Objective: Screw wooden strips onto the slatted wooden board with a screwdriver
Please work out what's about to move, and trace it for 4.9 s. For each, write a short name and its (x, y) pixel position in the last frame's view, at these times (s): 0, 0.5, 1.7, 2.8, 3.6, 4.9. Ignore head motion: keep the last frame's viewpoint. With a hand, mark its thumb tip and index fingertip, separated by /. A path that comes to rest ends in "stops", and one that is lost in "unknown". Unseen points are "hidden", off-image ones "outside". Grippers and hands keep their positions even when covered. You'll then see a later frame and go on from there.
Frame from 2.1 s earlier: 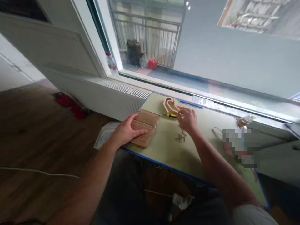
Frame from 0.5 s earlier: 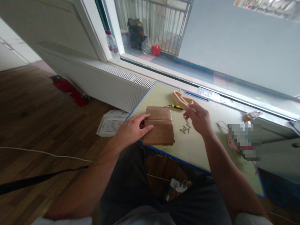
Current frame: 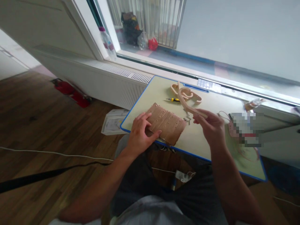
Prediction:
brown slatted board: (164, 124) (168, 126) (172, 118) (175, 119) (176, 118) (178, 118)
curved wooden strip with two holes: (186, 107) (189, 119) (175, 118) (166, 127) stops
left hand: (159, 131)/(152, 127) (166, 141)/(160, 129) (156, 125)/(154, 111) (159, 128)/(158, 113) (158, 123)/(161, 111) (163, 127)/(164, 120)
right hand: (193, 114)/(195, 110) (197, 130)/(197, 123) (185, 130)/(181, 123) (173, 141)/(170, 134) (167, 143)/(165, 136) (197, 136)/(197, 137)

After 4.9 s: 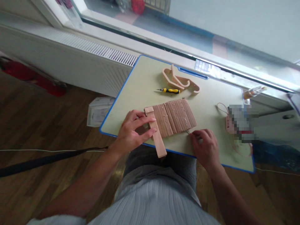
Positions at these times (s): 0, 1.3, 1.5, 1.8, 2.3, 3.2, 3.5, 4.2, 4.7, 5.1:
curved wooden strip with two holes: (155, 131) (159, 130) (158, 128) (161, 130) (161, 130) (160, 132) (159, 132) (159, 131) (160, 131) (162, 131)
left hand: (154, 129)/(155, 120) (156, 128)/(158, 117) (151, 126)/(152, 114) (150, 128)/(153, 118) (151, 129)/(153, 118) (158, 130)/(157, 116) (157, 130)/(156, 116) (156, 131)/(156, 117) (157, 132)/(156, 117) (161, 134)/(159, 115)
right hand: (193, 134)/(193, 135) (191, 114)/(185, 112) (162, 123)/(157, 120) (161, 125)/(158, 118) (161, 127)/(158, 120) (162, 126)/(158, 120) (162, 125)/(158, 121) (163, 127)/(159, 120) (164, 126)/(160, 121) (165, 127)/(162, 122)

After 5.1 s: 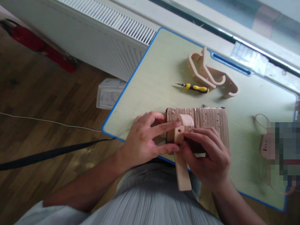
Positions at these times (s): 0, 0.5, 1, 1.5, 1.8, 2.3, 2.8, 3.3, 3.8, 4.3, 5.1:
brown slatted board: (198, 126) (197, 126) (197, 127) (198, 126) (198, 127) (198, 124) (199, 125) (200, 125) (199, 125) (200, 125) (200, 133)
curved wooden strip with two holes: (180, 149) (178, 149) (177, 148) (177, 147) (176, 145) (176, 144) (178, 147) (178, 147) (178, 148) (178, 146) (177, 143)
small metal screw: hidden hidden hidden hidden (190, 132) (181, 129) hidden hidden hidden hidden (175, 128)
left hand: (178, 151)/(179, 124) (174, 147)/(177, 125) (172, 145)/(176, 125) (173, 146)/(177, 125) (174, 145)/(177, 125) (174, 145)/(177, 124) (174, 146)/(177, 124) (174, 146)/(175, 124) (174, 147)/(175, 125) (175, 146)/(176, 124) (175, 145)/(176, 124)
right hand: (184, 142)/(184, 138) (180, 142)/(181, 135) (179, 141)/(180, 136) (181, 140)/(180, 135) (194, 137)/(190, 130) (183, 134)/(182, 131) (181, 132)/(177, 130) (179, 134)/(174, 132) (180, 134)/(173, 134) (178, 133)/(172, 131) (205, 80)/(204, 73)

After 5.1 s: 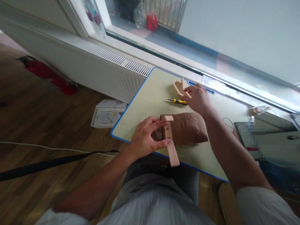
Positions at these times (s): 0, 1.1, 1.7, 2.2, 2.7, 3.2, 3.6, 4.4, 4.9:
brown slatted board: (184, 129) (185, 130) (183, 134) (183, 134) (184, 134) (183, 134) (182, 134) (180, 138) (179, 137)
yellow and black screwdriver: (177, 101) (209, 112) (184, 118) (184, 119) (183, 116) (184, 115) (183, 118) (182, 122) (180, 119)
left hand: (169, 140)/(168, 124) (169, 129)/(170, 129) stops
right hand: (184, 96)/(183, 92) (201, 116)/(204, 110) (182, 122)/(181, 119) (180, 121)/(180, 118) (179, 117)/(181, 115) (180, 116)/(181, 114) (181, 120)/(180, 118) (179, 126)/(179, 125) (174, 123)/(172, 119)

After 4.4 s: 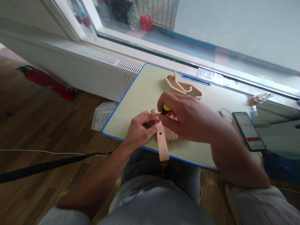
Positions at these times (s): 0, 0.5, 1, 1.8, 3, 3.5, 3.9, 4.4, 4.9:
left hand: (159, 124)/(160, 124) (159, 125)/(160, 124) (160, 125)/(158, 125) (159, 124)/(159, 125) (159, 124)/(158, 126) (159, 125)/(158, 126) (160, 127)/(159, 127) (160, 130)/(158, 124) (161, 130)/(160, 122)
right hand: (163, 117)/(164, 116) (158, 114)/(157, 110) (158, 120)/(157, 116) (169, 119)/(162, 115) (163, 114)/(159, 110) (162, 113)/(158, 108) (163, 117)/(160, 110) (157, 116)/(163, 112) (164, 117)/(158, 108)

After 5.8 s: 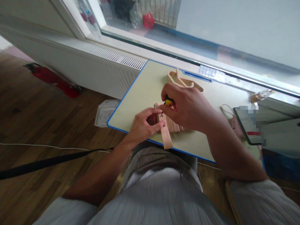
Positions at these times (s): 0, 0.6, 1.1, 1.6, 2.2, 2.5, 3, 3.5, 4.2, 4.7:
yellow and black screwdriver: (167, 103) (167, 105) (167, 102) (166, 97) (167, 101) (165, 102) (162, 98) (164, 99) stops
right hand: (166, 106)/(162, 101) (170, 109)/(161, 103) (167, 107)/(163, 104) (159, 102)/(163, 97) (161, 102)/(161, 98) (167, 106)/(153, 92) (159, 103)/(158, 99) (164, 104)/(150, 88) (163, 101)/(159, 96) (169, 101)/(151, 89)

